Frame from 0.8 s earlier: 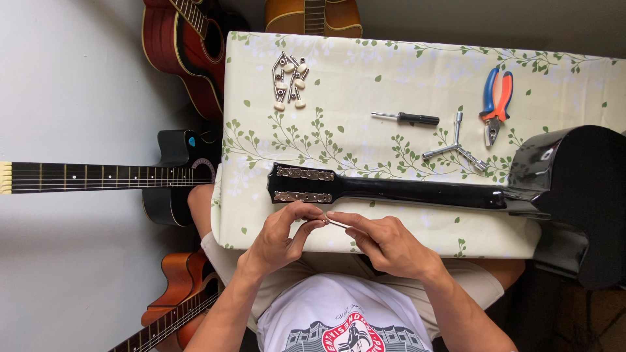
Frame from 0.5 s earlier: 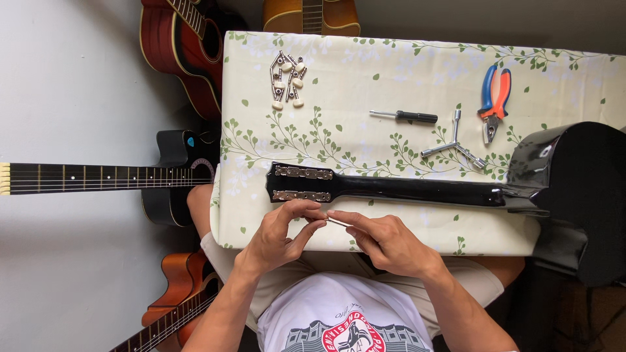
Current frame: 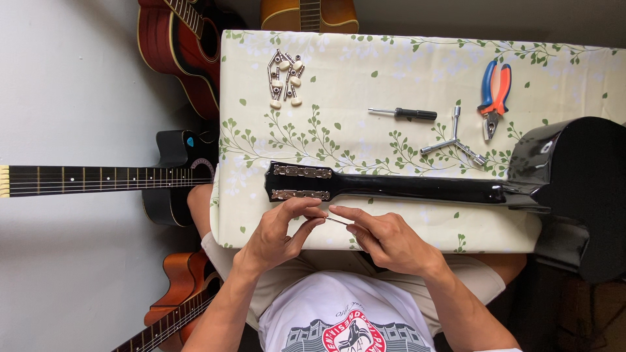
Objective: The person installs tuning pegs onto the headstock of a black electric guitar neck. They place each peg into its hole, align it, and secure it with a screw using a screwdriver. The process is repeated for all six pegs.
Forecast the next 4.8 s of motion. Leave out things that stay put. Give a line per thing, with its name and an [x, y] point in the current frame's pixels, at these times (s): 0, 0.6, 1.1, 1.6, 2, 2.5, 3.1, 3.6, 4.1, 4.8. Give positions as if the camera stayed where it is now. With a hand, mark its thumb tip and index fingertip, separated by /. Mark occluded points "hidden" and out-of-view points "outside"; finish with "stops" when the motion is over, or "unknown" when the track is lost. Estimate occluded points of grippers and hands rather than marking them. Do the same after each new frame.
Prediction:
left hand: [320, 219]/[321, 200] [321, 219]/[324, 201] [317, 215]/[321, 194] [312, 214]/[309, 194] [271, 173]/[259, 158] [283, 178]/[274, 160] [282, 179]/[280, 166] [290, 177]/[287, 177] [287, 180]/[286, 167] [289, 179]/[290, 170]
right hand: [355, 227]/[332, 213] [355, 226]/[334, 208] [349, 229]/[319, 218] [346, 227]/[317, 213] [334, 183]/[307, 179] [316, 175]/[298, 179] [317, 177]/[317, 176] [315, 177]/[296, 164] [290, 177]/[294, 180] [302, 173]/[314, 172]

